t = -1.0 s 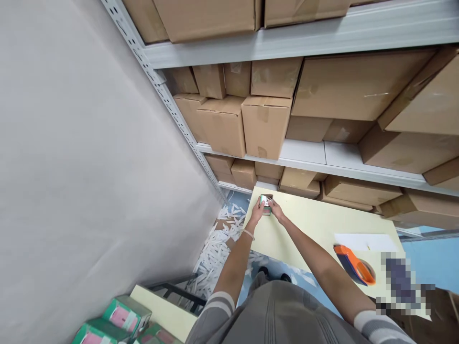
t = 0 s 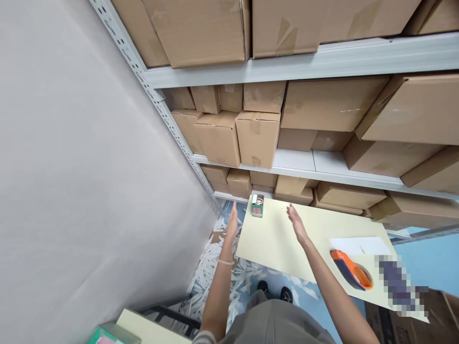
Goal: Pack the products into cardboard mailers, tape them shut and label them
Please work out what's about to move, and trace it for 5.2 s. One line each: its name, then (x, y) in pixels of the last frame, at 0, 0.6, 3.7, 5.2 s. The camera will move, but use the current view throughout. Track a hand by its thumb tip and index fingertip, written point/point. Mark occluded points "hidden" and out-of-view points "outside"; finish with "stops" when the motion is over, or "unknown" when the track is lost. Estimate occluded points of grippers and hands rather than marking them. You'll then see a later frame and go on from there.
left hand: (234, 207)/(235, 202) outside/(171, 319) unknown

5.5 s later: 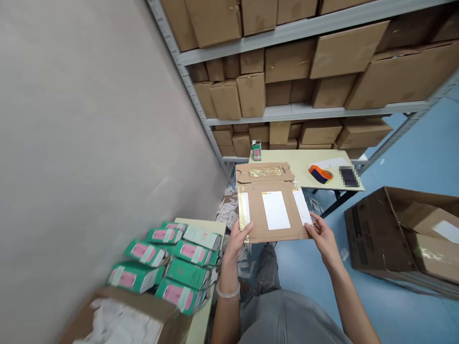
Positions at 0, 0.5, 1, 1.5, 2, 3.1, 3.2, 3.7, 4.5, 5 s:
brown cardboard mailer with white labels: (273, 203) (286, 157) (294, 145) (292, 157) (297, 161) (291, 156) stops
left hand: (252, 223)/(250, 214) (280, 164)/(279, 161) (291, 163)/(292, 162) (297, 161)/(293, 160) (293, 153)/(288, 148) (281, 159)/(281, 157) (282, 159)/(281, 157) (282, 159)/(281, 157) (282, 155)/(273, 148) (275, 153)/(272, 150)
right hand: (306, 222)/(307, 212) (299, 170)/(303, 169) (291, 157)/(291, 155) (298, 163)/(295, 165) (305, 163)/(302, 165) (303, 153)/(303, 156) (303, 153)/(303, 156) (300, 156)/(304, 156) (302, 159)/(302, 156) (305, 148)/(300, 149)

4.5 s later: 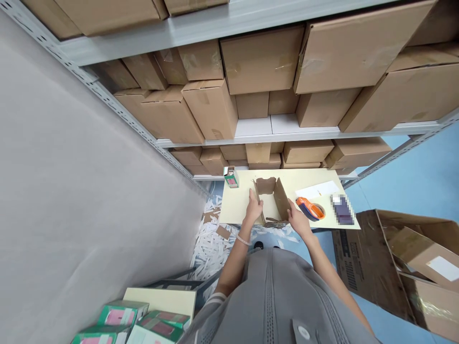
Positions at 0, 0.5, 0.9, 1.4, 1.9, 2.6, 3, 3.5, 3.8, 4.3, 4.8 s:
left hand: (263, 200)/(251, 187) (254, 198)/(249, 190) (245, 202)/(245, 203) (261, 199)/(255, 195) (253, 203)/(256, 199) (253, 200)/(245, 183) (254, 198)/(253, 185) (265, 204)/(262, 191) (273, 207)/(271, 193) stops
right hand: (289, 210)/(289, 201) (292, 189)/(286, 187) (281, 193)/(299, 184) (279, 201)/(281, 197) (285, 205)/(283, 203) (287, 203)/(293, 186) (287, 202)/(287, 187) (287, 205)/(286, 194) (287, 207)/(286, 195) (304, 209)/(305, 199) (311, 217)/(309, 215)

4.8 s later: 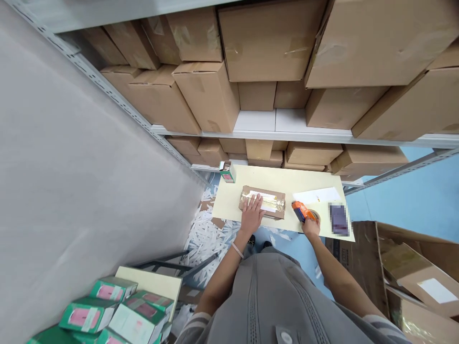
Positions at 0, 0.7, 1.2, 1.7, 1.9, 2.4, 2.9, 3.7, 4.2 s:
orange and blue tape dispenser: (304, 213) (304, 204) (274, 196) (271, 197) (269, 197) (267, 199) (267, 201) (269, 204) (270, 204)
left hand: (264, 212)/(263, 198) (263, 212)/(263, 197) (264, 209)/(262, 196) (252, 197)/(257, 195) (254, 190)/(256, 193) (253, 192)/(254, 197) (254, 198)/(253, 199) (256, 199)/(255, 201) unknown
right hand: (305, 224)/(303, 221) (304, 209)/(304, 211) (281, 186)/(290, 200) (276, 186)/(287, 198) (274, 186)/(286, 198) (274, 188)/(286, 199) (273, 191)/(286, 201) (275, 193)/(287, 204) (277, 193)/(288, 204)

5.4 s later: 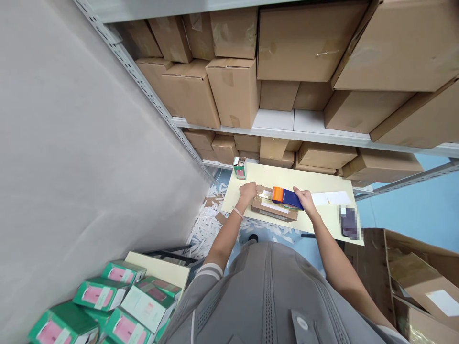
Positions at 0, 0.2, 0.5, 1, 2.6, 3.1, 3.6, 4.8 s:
orange and blue tape dispenser: (288, 198) (288, 198) (288, 199) (283, 203) (286, 197) (286, 197) (282, 201) (314, 221)
right hand: (293, 188)/(303, 200) (292, 189)/(304, 200) (293, 190)/(303, 201) (289, 195)/(299, 206) (288, 187)/(292, 193) (295, 190)/(302, 202) (290, 193)/(301, 204) (319, 210)/(322, 221)

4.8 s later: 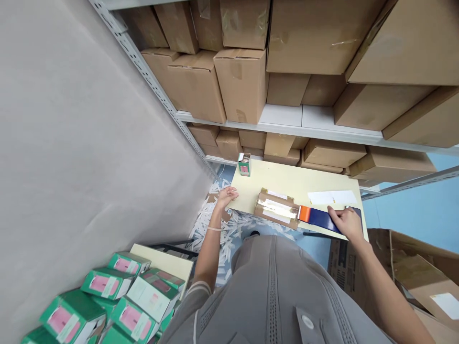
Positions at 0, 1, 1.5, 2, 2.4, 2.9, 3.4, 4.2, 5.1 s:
orange and blue tape dispenser: (321, 219) (321, 219) (319, 213) (316, 215) (316, 214) (315, 214) (315, 222) (313, 210) (328, 217)
left hand: (240, 195)/(236, 190) (258, 198)/(253, 195) unknown
right hand: (326, 208)/(328, 220) (327, 210)/(332, 219) (323, 204)/(328, 214) (321, 204)/(326, 214) (321, 204)/(325, 214) (324, 205)/(327, 216) (321, 210)/(321, 220) (305, 197)/(306, 204) (325, 210)/(340, 220)

